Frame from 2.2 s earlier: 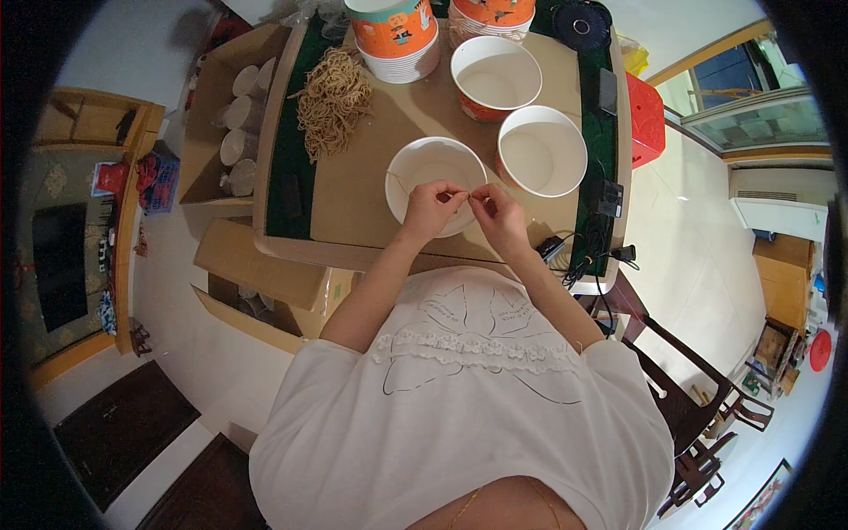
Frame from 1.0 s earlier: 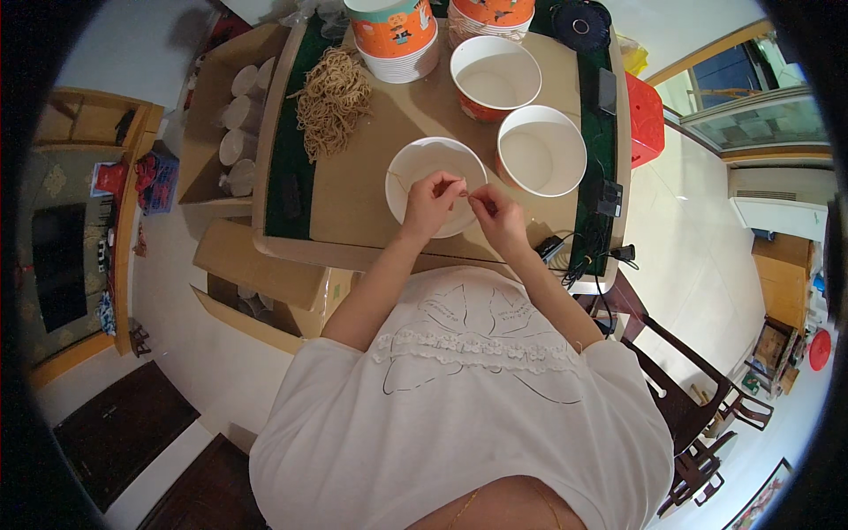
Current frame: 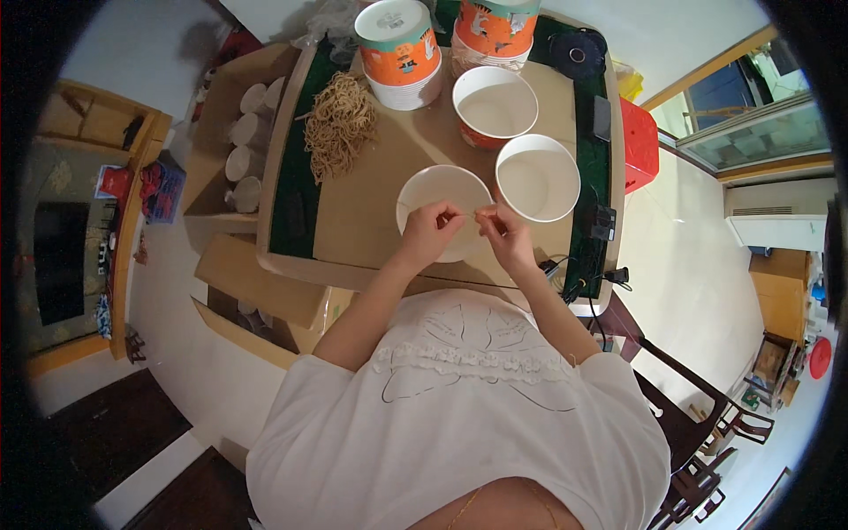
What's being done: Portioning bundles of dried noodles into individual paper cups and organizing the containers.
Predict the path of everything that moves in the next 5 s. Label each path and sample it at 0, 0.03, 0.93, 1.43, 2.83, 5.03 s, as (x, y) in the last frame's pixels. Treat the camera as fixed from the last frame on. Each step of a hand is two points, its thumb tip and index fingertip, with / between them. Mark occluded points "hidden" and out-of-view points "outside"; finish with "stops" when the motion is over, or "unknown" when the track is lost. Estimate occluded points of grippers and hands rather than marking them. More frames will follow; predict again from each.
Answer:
orange paper bucket with white inside: (444, 209) (446, 208) (448, 249) (476, 250) (501, 20) (498, 16)
piece of tan twine: (469, 216) (470, 216) (485, 241) (505, 237) hidden hidden
left hand: (461, 219)/(458, 218) (461, 219)/(457, 218) (468, 252)/(465, 253) (436, 235)/(433, 224) (483, 39)/outside (338, 165)/(338, 168)
right hand: (481, 219)/(479, 215) (481, 220)/(480, 215) (498, 243)/(503, 239) (510, 235)/(520, 215) (553, 3)/outside (566, 208)/(561, 210)

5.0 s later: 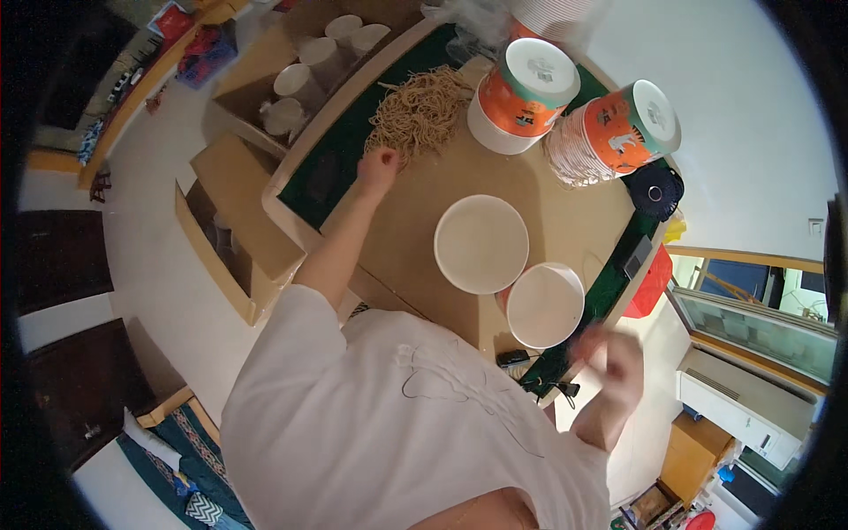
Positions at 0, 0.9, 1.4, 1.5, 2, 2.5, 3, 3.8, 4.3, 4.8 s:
orange paper bucket with white inside: (481, 244) (481, 244) (481, 244) (481, 244) (482, 234) (469, 246) (472, 245) (463, 261) (472, 255) (482, 235)
piece of tan twine: hidden (379, 130) (483, 327) (479, 336) (475, 312) (469, 326) (472, 328) (462, 299) (465, 318) (465, 305)
left hand: (395, 156)/(392, 157) (406, 70)/(404, 77) (471, 331)/(466, 327) (468, 345)/(465, 341) (476, 269)/(480, 264) (468, 269)/(484, 255) (476, 274)/(488, 271) (478, 264)/(480, 264) (487, 272)/(482, 267) (470, 280)/(468, 281)
right hand: (584, 357)/(580, 357) (611, 292)/(615, 282) (503, 310)/(490, 308) (507, 316)/(495, 316) (492, 288)/(484, 288) (480, 265)/(474, 262) (482, 271)/(475, 264) (460, 311)/(462, 303) (494, 277)/(496, 276) (484, 267)/(490, 267)

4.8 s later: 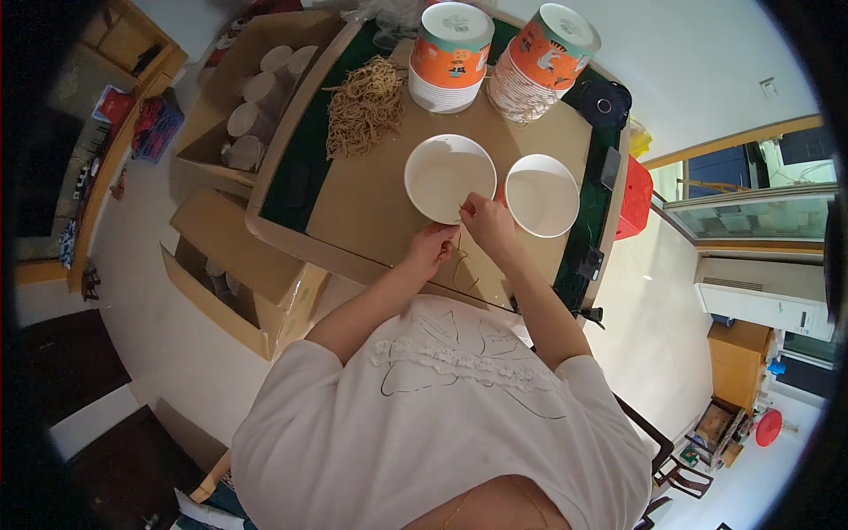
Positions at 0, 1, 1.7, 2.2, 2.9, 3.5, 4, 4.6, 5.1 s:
orange paper bucket with white inside: (450, 179) (436, 206) (443, 205) (442, 209) (440, 209) (441, 211) (442, 205) (442, 213) (441, 225)
piece of tan twine: (460, 254) (469, 264) (470, 239) (449, 256) (447, 257) (446, 257) (442, 258) (463, 228) (463, 226)
right hand: (464, 212)/(470, 211) (470, 234)/(471, 228) (472, 223)/(475, 220) (471, 234)/(472, 232) stops

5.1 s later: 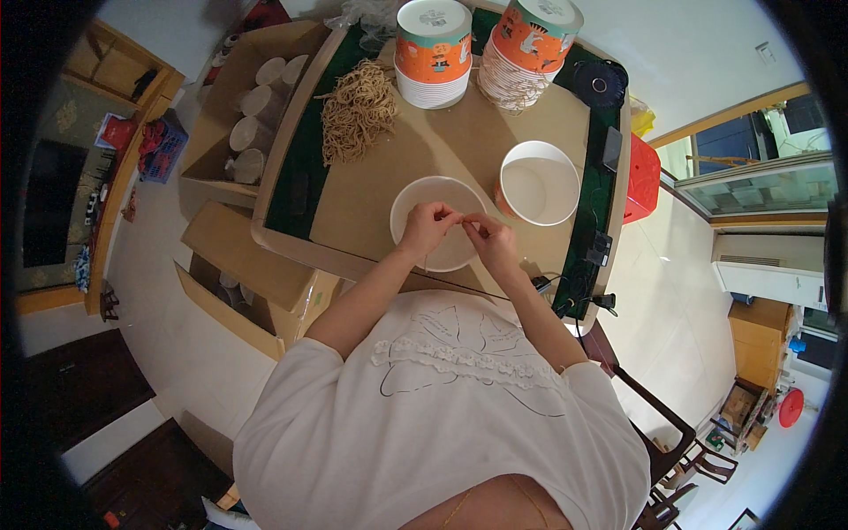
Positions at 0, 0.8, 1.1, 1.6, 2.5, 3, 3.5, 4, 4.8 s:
orange paper bucket with white inside: (439, 223) (433, 225) (433, 224) (432, 223) (452, 208) (456, 204) (456, 204) (456, 204) (451, 194)
piece of tan twine: (462, 221) (470, 217) (472, 231) (477, 237) (395, 203) (437, 263) (424, 254) (422, 231) (476, 228)
left hand: (457, 217)/(456, 219) (462, 214)/(461, 217) (463, 233)/(459, 233) (467, 248)/(466, 250) (380, 209)/(384, 216) (412, 226)/(417, 232) (420, 262)/(423, 265) (485, 246)/(483, 254) (466, 232)/(464, 222)
right hand: (466, 226)/(467, 221) (471, 223)/(474, 218) (477, 235)/(479, 231) (483, 234)/(482, 227) (440, 164)/(427, 153) (473, 287)/(466, 290) (509, 246)/(510, 242) (486, 261)/(490, 249) (482, 233)/(485, 229)

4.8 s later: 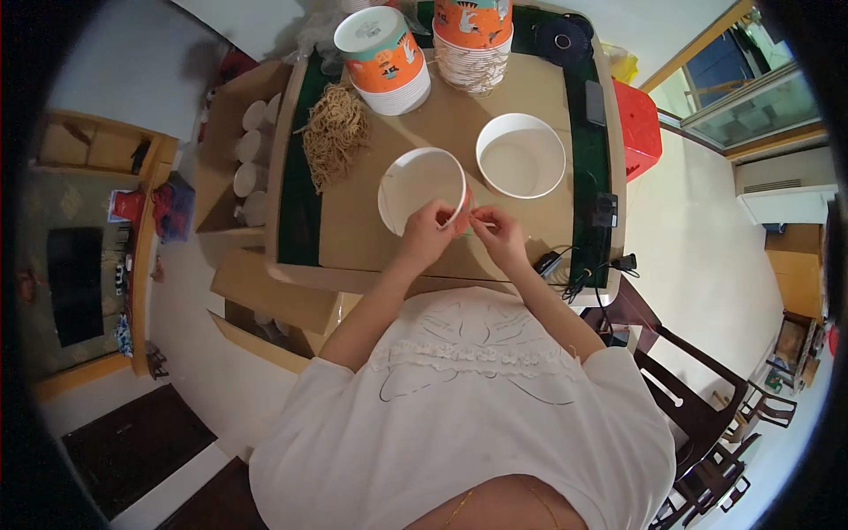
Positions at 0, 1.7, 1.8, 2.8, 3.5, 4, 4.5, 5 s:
orange paper bucket with white inside: (425, 193) (437, 223) (437, 223) (433, 214) stops
left hand: (457, 225)/(452, 216) (477, 216)/(483, 219) (477, 214)/(482, 217) (489, 233)/(482, 232) (476, 214)/(480, 226) (475, 223)/(474, 224) stops

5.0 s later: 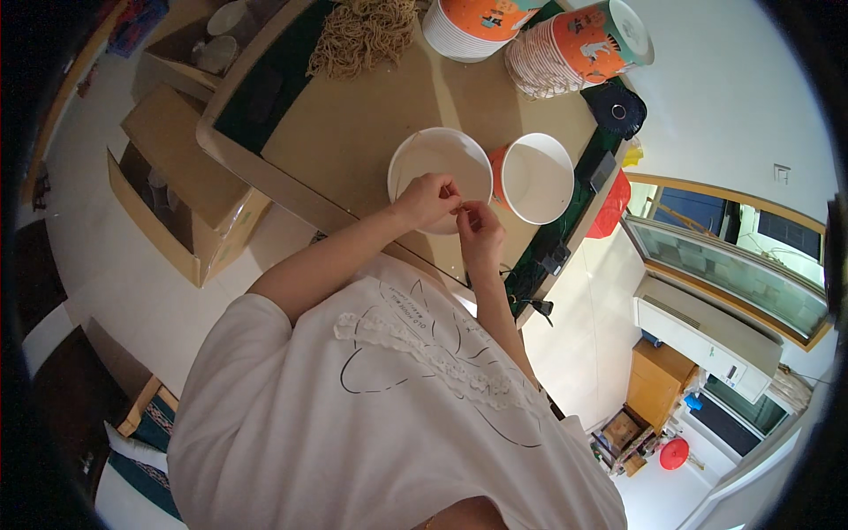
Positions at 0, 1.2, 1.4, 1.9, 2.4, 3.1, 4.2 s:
orange paper bucket with white inside: (440, 179) (430, 195) (428, 194) (427, 186) (430, 195) (429, 222) (503, 119)
piece of tan twine: (460, 205) (461, 203) (461, 203) (472, 206) (474, 221) (461, 204) hidden
left hand: (454, 200)/(452, 200) (459, 196)/(454, 194) (460, 193)/(456, 192) (469, 202)/(466, 198) (468, 218)/(462, 214) (439, 190)/(448, 162) (502, 84)/(483, 51)
right hand: (462, 212)/(464, 209) (462, 209)/(464, 205) (463, 209)/(464, 206) (471, 208)/(471, 200) (474, 223)/(475, 216) (492, 217)/(506, 203) (566, 131)/(555, 116)

